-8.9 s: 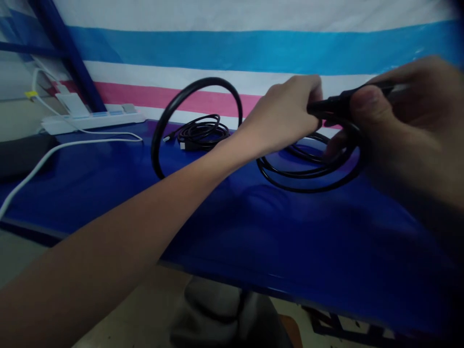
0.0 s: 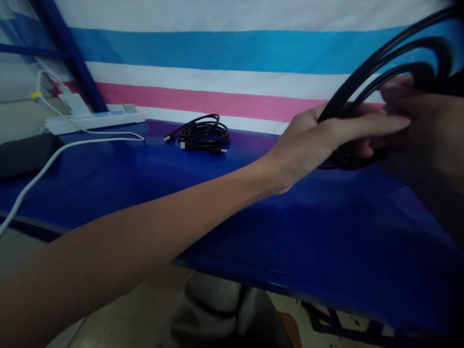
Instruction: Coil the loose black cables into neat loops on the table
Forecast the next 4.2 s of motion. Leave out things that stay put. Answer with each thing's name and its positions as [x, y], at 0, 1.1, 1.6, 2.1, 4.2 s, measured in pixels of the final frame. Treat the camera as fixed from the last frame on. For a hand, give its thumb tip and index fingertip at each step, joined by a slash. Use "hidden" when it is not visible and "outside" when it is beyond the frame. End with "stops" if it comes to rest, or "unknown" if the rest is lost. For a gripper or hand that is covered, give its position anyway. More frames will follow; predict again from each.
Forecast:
black HDMI cable: [384, 82] [361, 108] [389, 112] [379, 113] [379, 125]
left hand: [417, 104]/[390, 125] [363, 99]/[332, 124] [402, 144]/[353, 154] [369, 152]/[338, 151] [436, 108]/[389, 146]
right hand: [376, 94]/[397, 95] [349, 143]/[350, 138] [360, 150]/[362, 147] unknown

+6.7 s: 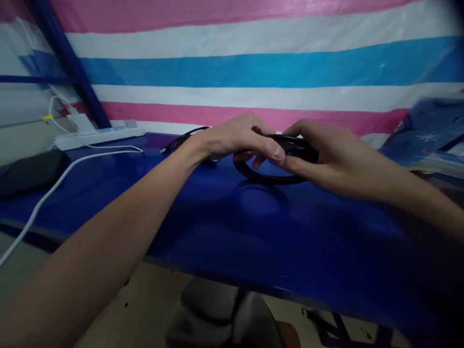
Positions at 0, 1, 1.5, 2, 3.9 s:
black HDMI cable: [279, 157] [283, 155] [279, 186] [295, 151] [310, 128]
left hand: [283, 157]/[269, 161] [278, 160]/[273, 159] [286, 217]/[270, 218] [300, 150]/[270, 150] [310, 141]/[285, 145]
right hand: [277, 158]/[279, 150] [277, 164]/[280, 150] [293, 180]/[295, 187] unknown

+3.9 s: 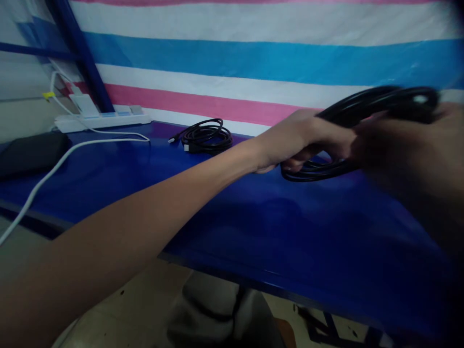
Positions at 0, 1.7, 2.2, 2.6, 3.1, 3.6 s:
black HDMI cable: [352, 126] [316, 150] [321, 150] [330, 144] stops
left hand: [349, 140]/[321, 143] [312, 134]/[309, 125] [344, 131]/[332, 132] [336, 124]/[324, 129] [228, 156]/[223, 143] [206, 128]/[199, 132]
right hand: [346, 128]/[361, 139] [343, 139]/[341, 139] [351, 144]/[343, 146] [366, 138]/[359, 137] [314, 177]/[303, 173] [291, 175]/[280, 176]

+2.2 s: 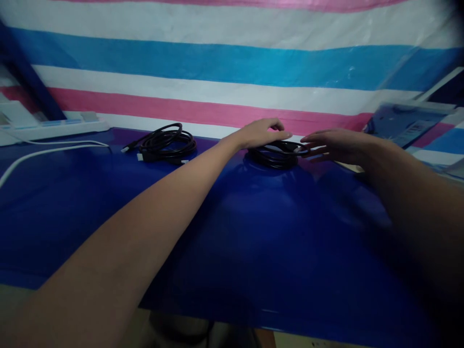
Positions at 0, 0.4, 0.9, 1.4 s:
left hand: [292, 132]/[285, 132] [280, 126]/[275, 130] [181, 164]/[181, 149] [157, 134]/[154, 139]
right hand: [304, 143]/[298, 145] [315, 137]/[311, 136] [260, 181]/[253, 178] [247, 178]/[238, 180]

